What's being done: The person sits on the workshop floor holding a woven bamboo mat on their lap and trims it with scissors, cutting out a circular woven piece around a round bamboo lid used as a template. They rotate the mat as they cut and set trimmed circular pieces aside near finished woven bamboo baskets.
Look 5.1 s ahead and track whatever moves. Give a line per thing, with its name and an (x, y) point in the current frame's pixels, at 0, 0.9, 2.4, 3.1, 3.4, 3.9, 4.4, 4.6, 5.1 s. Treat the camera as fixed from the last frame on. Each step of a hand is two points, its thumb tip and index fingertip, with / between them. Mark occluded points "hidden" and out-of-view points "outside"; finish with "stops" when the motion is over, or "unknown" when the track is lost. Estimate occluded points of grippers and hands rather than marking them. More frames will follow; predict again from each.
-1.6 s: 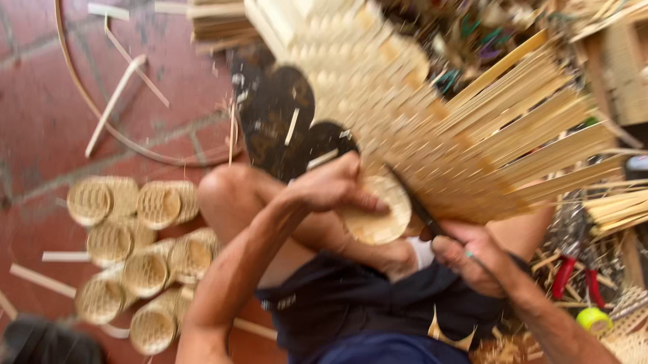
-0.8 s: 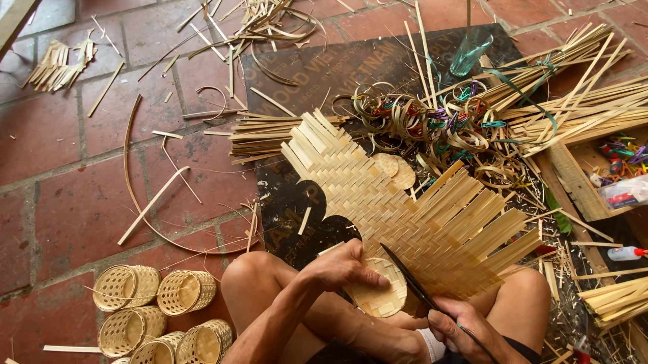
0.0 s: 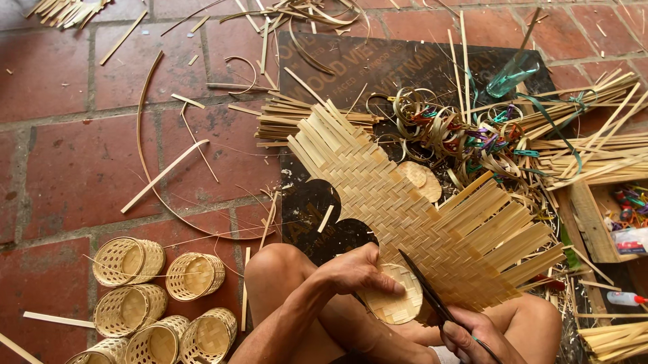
woven bamboo mat: (415, 214) (401, 203) (392, 208) (401, 219) (396, 216) (395, 215) (387, 210) (398, 218) (417, 242)
large black scissors: (442, 308) (439, 295) (424, 300) (434, 307) (427, 299) (421, 296) (426, 305) (430, 306) (427, 320)
round woven bamboo lid template: (393, 293) (387, 285) (384, 293) (387, 293) (386, 293) (384, 296) (383, 294) (386, 295) (385, 307)
left hand: (401, 292)/(402, 286) (392, 283)/(396, 274) (390, 291)/(384, 290) (394, 292)/(389, 289) (394, 292)/(389, 291) (392, 295)/(374, 295) (390, 291)/(380, 286) (390, 293)/(374, 291) (391, 307)/(387, 300)
right hand: (452, 327)/(438, 323) (449, 317)/(440, 322) (437, 321)/(422, 329) (462, 329)/(442, 310) (460, 339)/(438, 306) (445, 363)/(424, 314) (431, 332)/(423, 299) (440, 336)/(427, 313) (429, 345)/(427, 342)

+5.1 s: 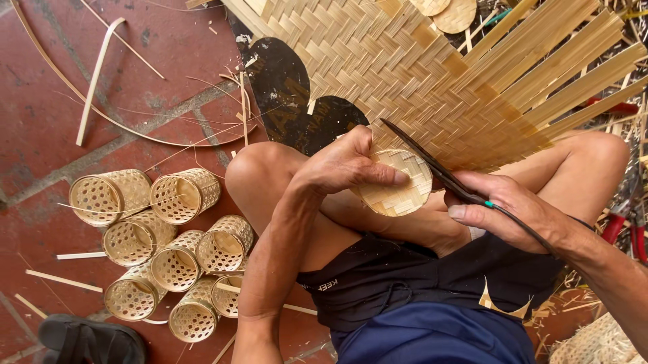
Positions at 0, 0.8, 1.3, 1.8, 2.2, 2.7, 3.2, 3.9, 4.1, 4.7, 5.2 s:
woven bamboo mat: (435, 86) (470, 94) (475, 103) (487, 79) (552, 69) (538, 77) (480, 85) (558, 127) (566, 132) (583, 140) (595, 163)
large black scissors: (452, 184) (484, 196) (516, 214) (532, 149) (568, 157) (544, 159) (473, 191) (489, 194) (490, 193) (495, 200) (495, 208)
round woven bamboo lid template: (396, 183) (430, 195) (423, 169) (460, 184) (486, 147) (459, 144) (405, 125) (456, 163) (459, 164) (462, 176) (462, 193)
left hand: (402, 182)/(398, 173) (444, 197)/(432, 181) (443, 167)/(438, 151) (484, 188)/(470, 172) (482, 136)/(474, 108) (467, 155)/(466, 149) (415, 134)/(404, 118) (467, 174)/(465, 163) (471, 176)/(467, 166) (473, 189)/(472, 173) (473, 207)/(469, 184)
right hand: (454, 213)/(453, 208) (489, 221)/(471, 195) (528, 246)/(507, 218) (488, 190)/(499, 163) (507, 166)/(532, 147) (477, 167)/(510, 149) (464, 217)/(453, 187) (478, 217)/(462, 200) (476, 221)/(463, 201) (486, 233)/(475, 216) (493, 240)/(480, 219)

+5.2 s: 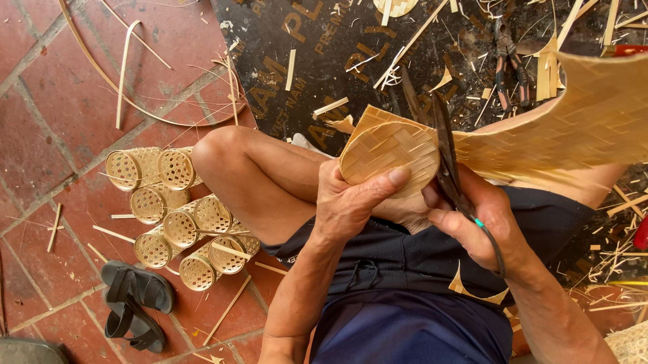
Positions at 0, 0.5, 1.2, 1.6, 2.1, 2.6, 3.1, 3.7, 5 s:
woven bamboo mat: (582, 121) (568, 162) (456, 112) (436, 144) (445, 125) (436, 159) (443, 134) (454, 52) (454, 52)
large black scissors: (449, 180) (448, 182) (451, 192) (452, 198) (448, 203) (448, 206) (446, 202) (450, 196) (556, 102)
round woven bamboo lid template: (390, 160) (385, 171) (386, 191) (384, 200) (389, 213) (384, 220) (384, 217) (374, 211) (465, 138)
left hand: (397, 174)/(402, 150) (391, 188)/(399, 164) (391, 209)/(398, 189) (385, 216)/(390, 205) (382, 230)/(391, 209) (374, 237)/(372, 215) (368, 236)/(375, 211) (366, 224)/(381, 199) (419, 126)/(417, 126)
right hand: (442, 216)/(433, 192) (446, 221)/(430, 192) (452, 225)/(434, 200) (458, 229)/(440, 200) (456, 230)/(436, 195) (462, 233)/(435, 194) (465, 230)/(441, 196) (463, 216)/(448, 175) (502, 143)/(510, 115)

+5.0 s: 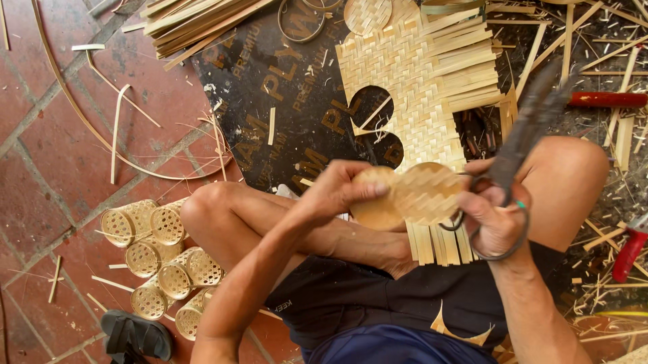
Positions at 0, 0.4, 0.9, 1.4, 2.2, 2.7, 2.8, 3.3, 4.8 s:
woven bamboo mat: (415, 106) (415, 106) (430, 119) (428, 125) (504, 239) (477, 236) (484, 238) (485, 264) (480, 238)
large black scissors: (506, 162) (555, 177) (584, 209) (635, 265) outside (617, 283) (629, 302) (489, 189) (433, 184)
round woven bamboo lid template: (430, 193) (475, 194) (509, 215) (579, 255) (623, 326) (524, 272) (547, 283) (417, 208) (400, 209)
woven bamboo disc: (377, 199) (358, 21) (358, 21) hidden hidden hidden hidden hidden hidden
left hand: (385, 186)/(387, 180) (355, 43)/(334, 22) (379, 86)/(370, 50) (397, 149)/(394, 148) (470, 293)/(465, 295) (377, 171)/(388, 169) (384, 181)/(400, 183) (379, 194)/(402, 194) (397, 219)/(402, 201)
right hand: (462, 199)/(469, 171) (510, 201)/(518, 193) (544, 227)/(549, 207) (603, 272)/(606, 252) (632, 335)/outside (563, 293)/(583, 276) (577, 292)/(596, 275) (447, 202)/(464, 177) (415, 200)/(433, 177)

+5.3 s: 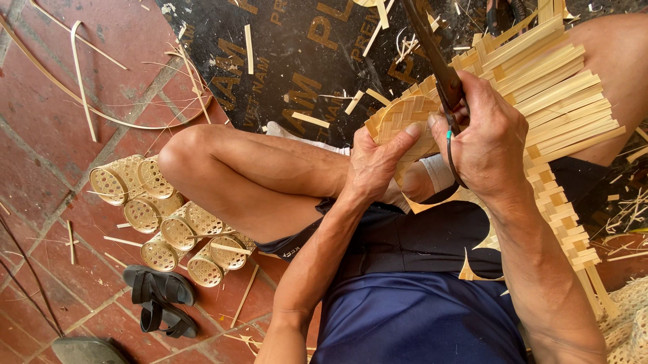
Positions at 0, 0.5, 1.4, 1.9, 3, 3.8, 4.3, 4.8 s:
woven bamboo mat: (521, 142) (517, 149) outside (615, 51) (606, 102) (590, 127) (510, 102) (567, 145)
large black scissors: (449, 86) (444, 89) (459, 177) (482, 174) (469, 185) (454, 179) (424, 216) (449, 200)
round woven bamboo lid template: (411, 127) (406, 127) (410, 98) (433, 127) (417, 140) (392, 151) (372, 138) (374, 166)
left hand: (415, 130)/(418, 113) (408, 127)/(411, 111) (408, 103)/(398, 68) (429, 136)/(422, 101) (411, 148)/(411, 122) (388, 155)/(389, 123) (382, 141)/(381, 126) (372, 170)/(377, 142)
right hand: (429, 115)/(450, 78) (428, 113)/(447, 79) (441, 209)/(441, 157) (461, 224)/(455, 146) (467, 233)/(438, 166) (457, 223)/(423, 187) (473, 266)/(395, 188) (493, 255)/(416, 195)

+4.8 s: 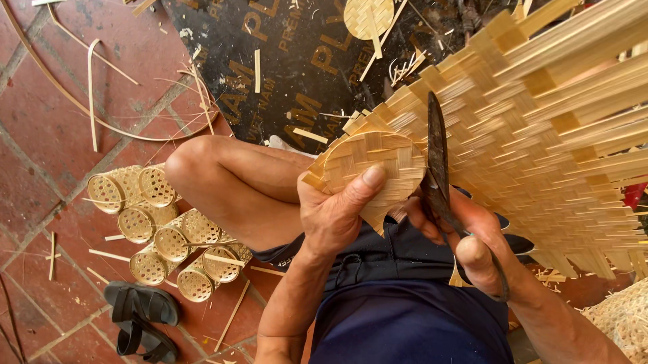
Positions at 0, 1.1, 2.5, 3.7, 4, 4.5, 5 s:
woven bamboo mat: (532, 152) (633, 172) outside (429, 123) stops
large black scissors: (438, 202) (525, 227) (624, 237) (549, 196) (545, 198) (518, 198) (497, 165)
round woven bamboo lid template: (374, 170) (431, 199) (493, 229) (441, 218) (433, 218) (425, 228) (383, 212)
left hand: (372, 173)/(377, 150) (429, 205)/(442, 179) (494, 240)/(511, 219) (434, 235)/(455, 193) (430, 234)/(449, 172) (423, 245)/(449, 197) (390, 226)/(412, 186)
right hand: (477, 243)/(409, 202) (563, 282)/(504, 235) (607, 285)/(598, 207) (557, 248)/(521, 180) (542, 242)/(517, 190) (525, 240)/(497, 191) (499, 202)/(473, 153)

